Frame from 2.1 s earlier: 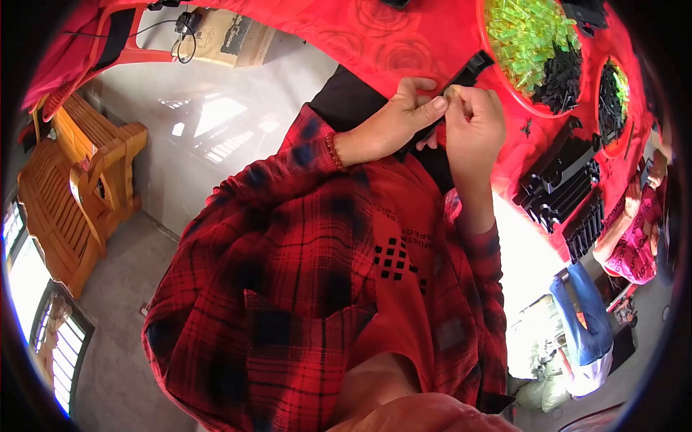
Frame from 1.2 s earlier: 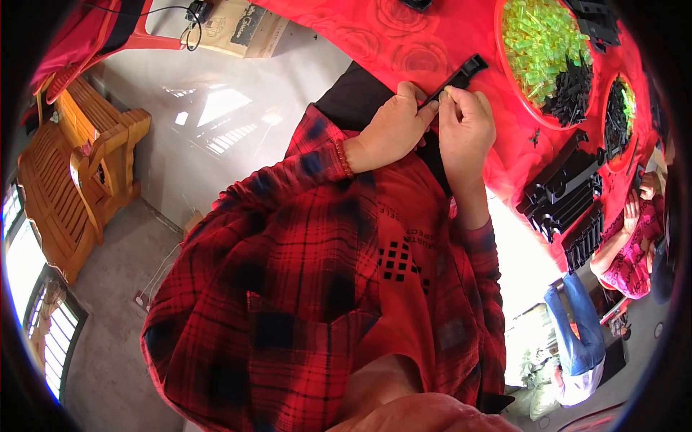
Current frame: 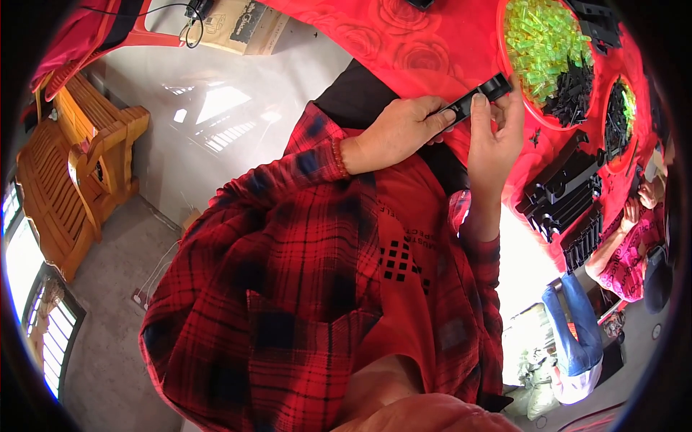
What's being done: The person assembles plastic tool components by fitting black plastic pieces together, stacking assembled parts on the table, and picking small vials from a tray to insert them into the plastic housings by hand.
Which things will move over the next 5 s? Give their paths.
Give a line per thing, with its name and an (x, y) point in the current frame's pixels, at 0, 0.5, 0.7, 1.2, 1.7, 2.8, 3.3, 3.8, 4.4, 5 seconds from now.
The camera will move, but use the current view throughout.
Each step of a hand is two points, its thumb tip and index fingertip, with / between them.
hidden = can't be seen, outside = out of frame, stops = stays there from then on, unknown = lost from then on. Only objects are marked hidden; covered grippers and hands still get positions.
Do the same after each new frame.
long black plastic housing: (456, 111) (460, 108) (461, 108) (470, 106) (474, 109) (481, 97) (498, 76) (486, 66) (478, 62) (486, 92)
left hand: (451, 116)/(449, 124) (457, 114)/(453, 122) (458, 114)/(451, 128) (469, 111)/(464, 127) (460, 113)/(462, 114) (437, 14)/(472, 55) (480, 70)/(490, 43) (479, 62)/(490, 57) (478, 67)/(478, 56) (482, 95)/(481, 89)
right hand: (476, 97)/(507, 77) (475, 101)/(513, 81) (472, 111)/(515, 88) (491, 107)/(530, 91) (501, 105)/(534, 92) (522, 115)/(542, 107) (529, 120)/(532, 120) (489, 119)/(504, 113) (463, 121)/(483, 99) (530, 89)/(541, 66)

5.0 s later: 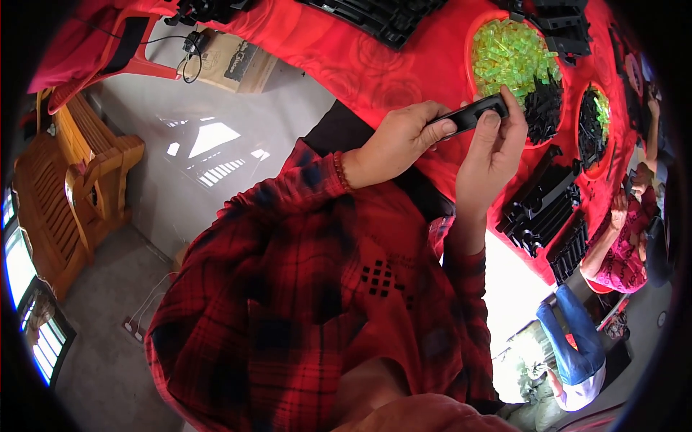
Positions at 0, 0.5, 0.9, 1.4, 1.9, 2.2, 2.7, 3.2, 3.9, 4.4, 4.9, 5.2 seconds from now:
long black plastic housing: (454, 122) (456, 137) (456, 135) (452, 139) (451, 142) (449, 146) (444, 140) (446, 139) (458, 125) (460, 90) (454, 97) (462, 122)
left hand: (451, 126)/(451, 120) (456, 141)/(452, 140) (455, 142)/(457, 140) (444, 148)/(452, 138) (446, 144)/(444, 146) (442, 148)/(440, 147) (433, 150)/(452, 139) (435, 148)/(443, 145) (417, 64)/(446, 84) (448, 98)/(460, 87) (451, 105)/(461, 99) (451, 127)/(457, 127)
right hand: (492, 114)/(503, 90) (487, 136)/(507, 116) (499, 128)/(511, 109) (499, 130)/(507, 114) (492, 135)/(511, 120) (485, 145)/(507, 128) (497, 124)/(508, 108) (508, 124)/(512, 109) (533, 149)/(524, 129) (501, 157)/(495, 138) (415, 153)/(423, 140) (509, 127)/(526, 106)

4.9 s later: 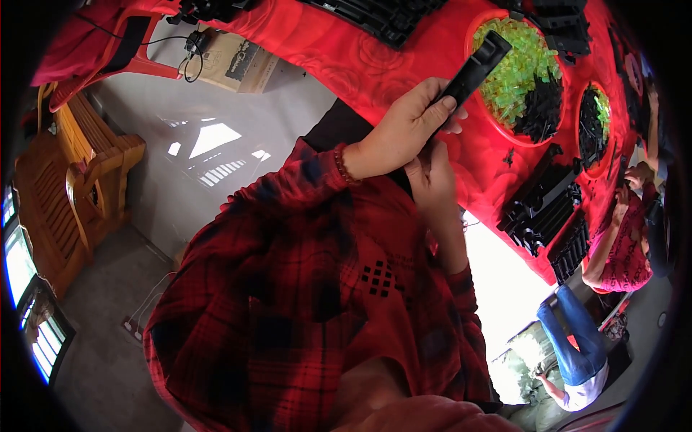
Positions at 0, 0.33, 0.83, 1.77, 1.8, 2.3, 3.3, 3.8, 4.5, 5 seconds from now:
long black plastic housing: (454, 95) (462, 120) (460, 125) (451, 141) (450, 141) (427, 144) (410, 139) (412, 140) (414, 146) (411, 138)
left hand: (451, 102)/(461, 97) (451, 125)/(457, 125) (458, 128)/(453, 138) (446, 146)/(454, 146) (444, 149)/(452, 148) (420, 152)/(429, 154) (407, 151)/(408, 138) (408, 154)/(410, 142) (409, 152)/(415, 148) (409, 146)/(407, 137)
right hand: (416, 151)/(424, 138) (509, 124)/(526, 104) (475, 120)/(512, 97) (488, 122)/(507, 104) (486, 122)/(505, 104) (457, 128)/(475, 108) (413, 145)/(419, 137) (418, 144)/(423, 139) (434, 135)/(458, 123) (416, 145)/(418, 139)

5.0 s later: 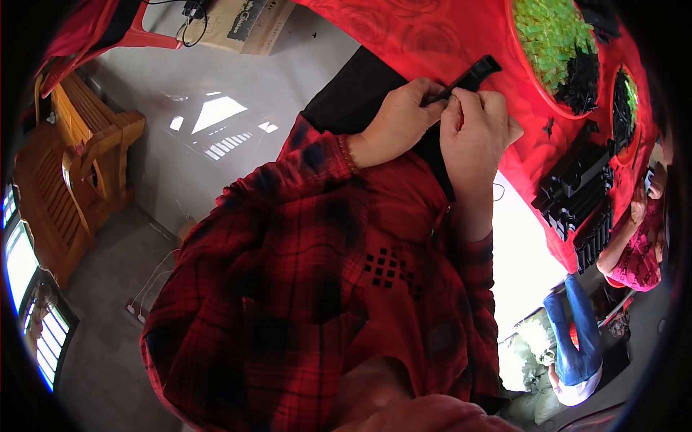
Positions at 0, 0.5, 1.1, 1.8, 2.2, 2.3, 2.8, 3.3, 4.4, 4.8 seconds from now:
long black plastic housing: (448, 95) (451, 97) (454, 98) (457, 98) (459, 101) (462, 100) (469, 110) (473, 106) (465, 92) (462, 89)
left hand: (444, 105)/(441, 95) (447, 107)/(450, 101) (448, 113)/(447, 101) (445, 109)/(443, 100) (450, 107)/(453, 105) (454, 106)/(454, 106) (462, 114)/(460, 116) (466, 109)/(462, 117) (454, 107)/(461, 102) (456, 106)/(451, 87)
right hand: (454, 103)/(457, 95) (456, 102)/(460, 101) (458, 106)/(466, 101) (464, 109)/(466, 103) (483, 80)/(514, 71) (479, 81)/(511, 67) (478, 104)/(519, 82) (483, 100)/(520, 81) (488, 78)/(526, 71) (464, 97)/(473, 87)

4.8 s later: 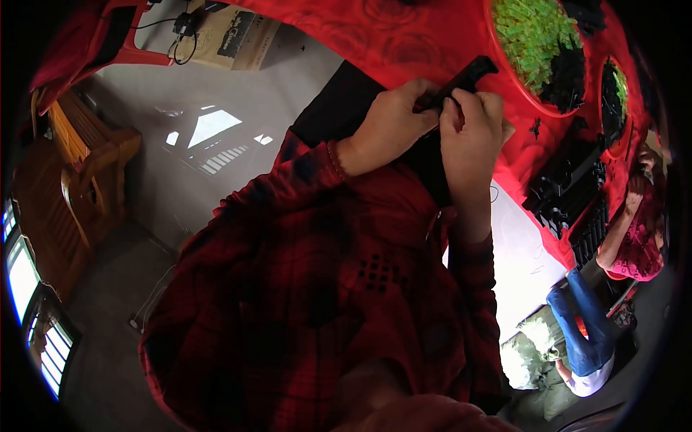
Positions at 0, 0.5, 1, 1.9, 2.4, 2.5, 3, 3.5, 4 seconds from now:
long black plastic housing: (443, 96) (439, 98) (441, 103) (444, 101) (442, 102) (442, 104) (454, 110) (459, 114) (458, 94)
left hand: (438, 114)/(433, 95) (436, 116)/(428, 97) (436, 116)/(426, 101) (442, 108)/(430, 104) (440, 109)/(430, 107) (439, 111)/(429, 110) (446, 118)/(444, 117) (450, 118)/(442, 121) (456, 103)/(452, 107)
right hand: (446, 105)/(454, 93) (439, 110)/(448, 103) (447, 111)/(453, 107) (452, 124)/(450, 102) (479, 113)/(482, 86) (480, 107)/(501, 83) (464, 108)/(516, 81) (451, 122)/(516, 98) (471, 93)/(517, 69)

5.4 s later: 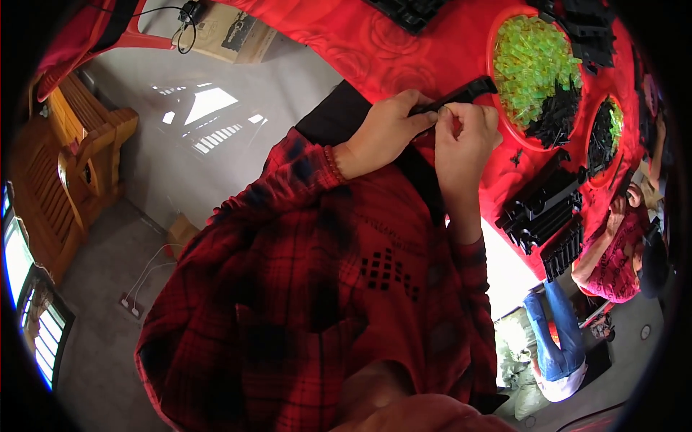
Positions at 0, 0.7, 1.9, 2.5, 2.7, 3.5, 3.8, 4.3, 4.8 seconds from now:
long black plastic housing: (441, 105) (439, 109) (444, 110) (446, 121) (446, 122) (456, 118) (452, 114) (441, 108) (380, 34)
left hand: (430, 118)/(428, 109) (428, 116)/(422, 108) (440, 115)/(433, 120) (413, 142)/(448, 120) (414, 140)/(450, 121) (445, 126)/(448, 124) (438, 120)/(438, 116) (426, 114)/(425, 110) (370, 48)/(371, 52)
right hand: (441, 113)/(447, 110) (452, 109)/(455, 105) (465, 108)/(499, 86) (485, 105)/(513, 85) (486, 104)/(513, 84) (476, 108)/(518, 94) (458, 109)/(511, 96) (495, 105)/(496, 93) outside

